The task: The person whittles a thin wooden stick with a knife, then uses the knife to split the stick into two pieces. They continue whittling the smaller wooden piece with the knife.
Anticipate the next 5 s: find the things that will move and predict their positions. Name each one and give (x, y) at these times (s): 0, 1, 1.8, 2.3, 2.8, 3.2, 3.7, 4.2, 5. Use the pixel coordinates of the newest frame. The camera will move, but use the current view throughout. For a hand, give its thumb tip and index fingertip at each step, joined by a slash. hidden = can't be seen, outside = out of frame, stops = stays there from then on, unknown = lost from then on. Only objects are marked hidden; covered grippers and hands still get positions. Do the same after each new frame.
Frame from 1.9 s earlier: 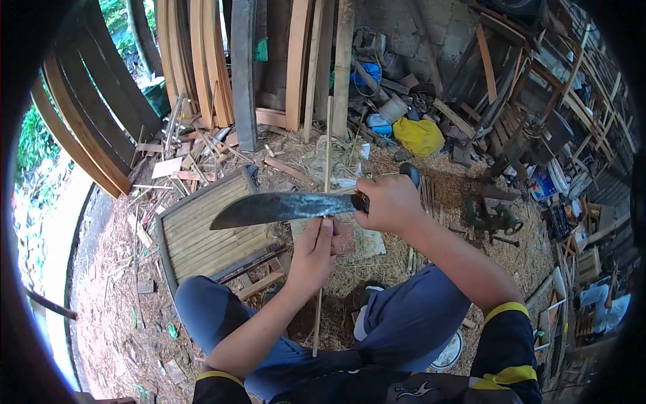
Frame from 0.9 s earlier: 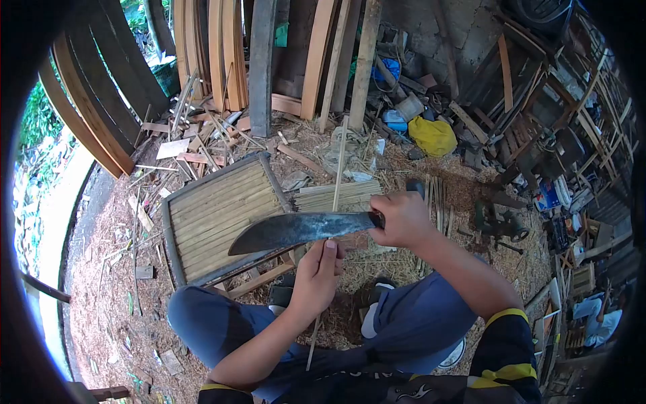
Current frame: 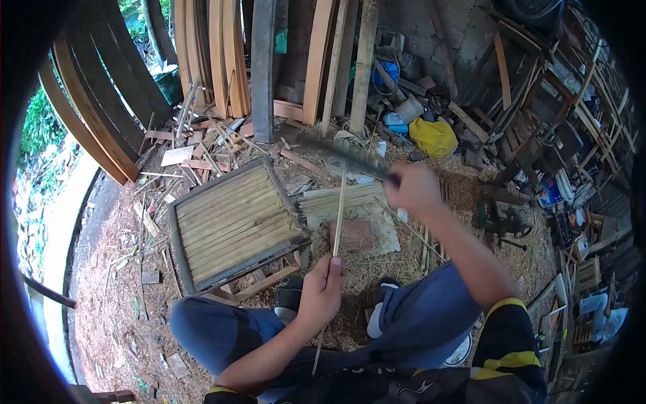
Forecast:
large machete knife: (355, 163) (316, 242) (373, 143) (330, 244) (369, 145) (323, 245) (351, 175) (377, 146) (327, 246)
left hand: (338, 259)/(342, 274) (334, 262)/(342, 275) (341, 279)/(346, 286) (339, 270)/(343, 281) (332, 270)/(339, 281) (335, 270)/(342, 281) (332, 268)/(341, 280) (335, 271)/(343, 286) (338, 269)/(347, 285)
right hand: (386, 184)/(393, 180) (368, 237)/(375, 225) (396, 184)/(404, 181) (378, 238)/(383, 225) (401, 186)/(409, 186) (377, 237)/(380, 223) (393, 197)/(400, 190) (406, 186)/(413, 182) (379, 245)/(385, 233)

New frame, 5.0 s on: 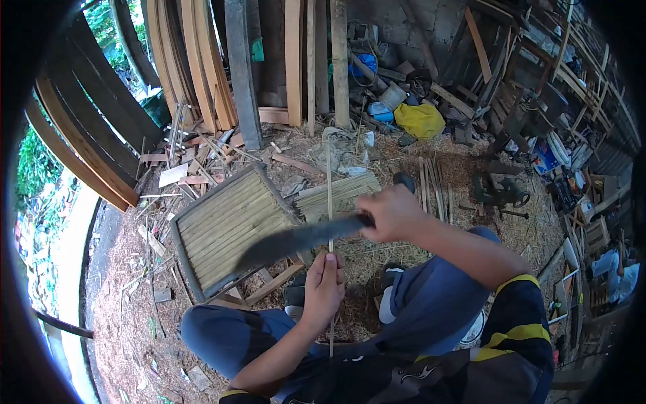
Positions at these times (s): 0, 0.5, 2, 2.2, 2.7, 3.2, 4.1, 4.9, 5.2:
large machete knife: (318, 233) (334, 186) (328, 224) (355, 148) (323, 226) (327, 206) (332, 194) (326, 217) (326, 182)
right hand: (367, 226)/(372, 213) (376, 202)/(384, 192) (372, 215)/(377, 197) (384, 165)/(394, 157) (368, 214)/(372, 201) (375, 212)/(383, 200) (379, 192)/(385, 180) (372, 205)/(374, 192) (370, 195)/(378, 186)

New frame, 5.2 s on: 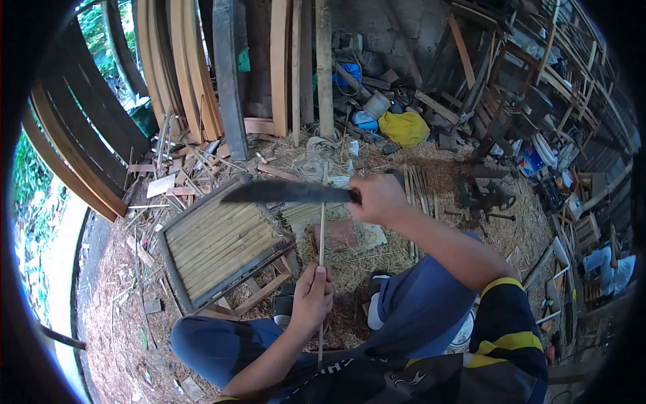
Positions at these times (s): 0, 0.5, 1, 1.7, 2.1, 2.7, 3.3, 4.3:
large machete knife: (308, 193) (306, 217) (307, 218) (344, 145) (310, 252) (320, 219) (310, 260) (330, 176)
right hand: (352, 205)/(359, 195) (353, 220)/(361, 209) (353, 221)/(362, 212) (370, 173)/(378, 172) (352, 237)/(357, 222) (358, 214)/(366, 204) (351, 245)/(353, 230) (362, 204)/(369, 198)

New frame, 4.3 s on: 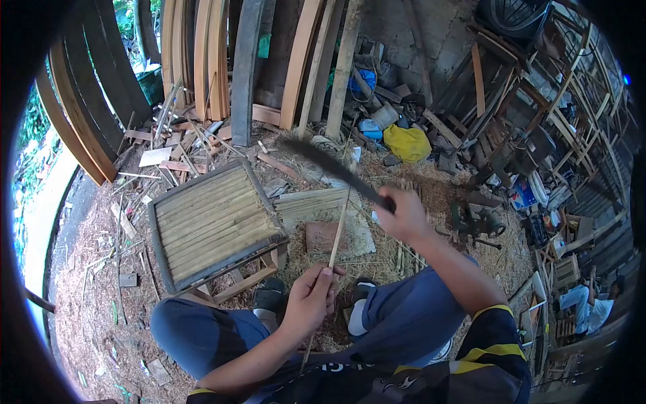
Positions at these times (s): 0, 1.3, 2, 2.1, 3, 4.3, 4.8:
large machete knife: (348, 177) (305, 260) (318, 216) (309, 250) (355, 154) (312, 236) (313, 236)
right hand: (375, 210)/(382, 205) (351, 254)/(355, 239) (361, 226)/(368, 219) (355, 241)/(362, 232) (378, 191)/(386, 186) (359, 230)/(365, 222) (358, 237)/(364, 221)

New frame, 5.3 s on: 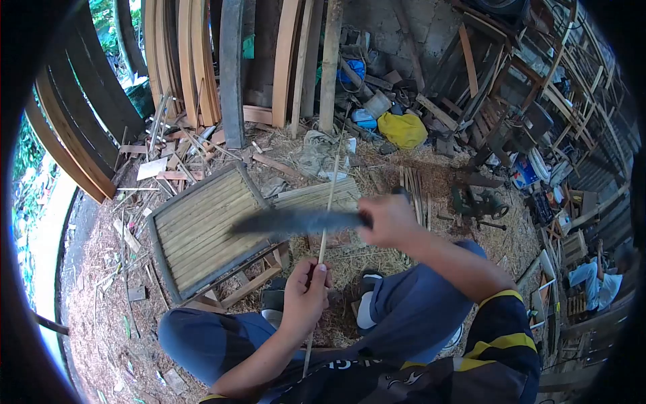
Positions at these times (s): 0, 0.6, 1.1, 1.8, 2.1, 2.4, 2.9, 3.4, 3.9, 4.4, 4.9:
large machete knife: (313, 220) (310, 244) (315, 241) (323, 207) (316, 217) (325, 209) (333, 176) (312, 239) (315, 245) (314, 242) (314, 239)
left hand: (321, 265)/(327, 269) (324, 268)/(330, 271) (328, 268)/(332, 273) (327, 270)/(334, 280) (326, 266)/(331, 273) (325, 267)/(330, 275) (321, 268)/(327, 277) (327, 268)/(333, 274) (331, 269)/(334, 273) (335, 274)/(338, 278) (329, 271)/(334, 279)
right hand: (361, 219)/(369, 212) (358, 233)/(364, 223) (361, 227)/(369, 214) (367, 211)/(376, 201) (363, 224)/(374, 216) (368, 214)/(377, 200) (370, 196)/(378, 189) (357, 234)/(364, 222) (361, 239)/(368, 227) stops

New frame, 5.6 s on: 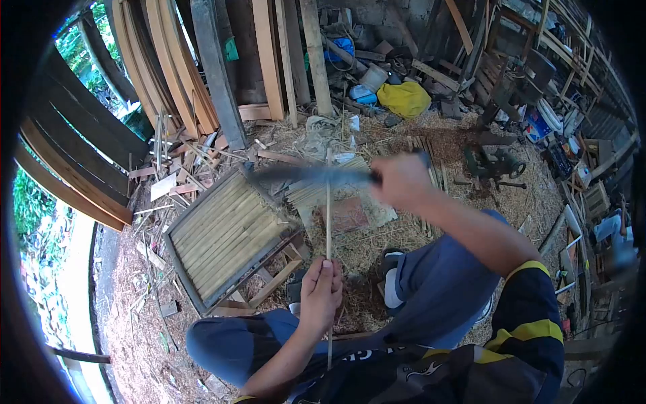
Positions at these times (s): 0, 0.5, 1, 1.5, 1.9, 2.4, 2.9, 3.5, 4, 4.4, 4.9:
large machete knife: (329, 176) (326, 171) (340, 137) (320, 196) (317, 216) (347, 125) (339, 130) (348, 119) (328, 149) (317, 238) (342, 139)
right hand: (373, 185)/(378, 173) (372, 183)/(379, 172) (376, 166)/(384, 159) (367, 203)/(375, 190) (364, 205)/(370, 194) (379, 155)/(391, 154) (376, 159)/(385, 156) (383, 156)/(393, 152) (373, 172)/(380, 164) (363, 216)/(369, 207) (381, 174)/(386, 175)

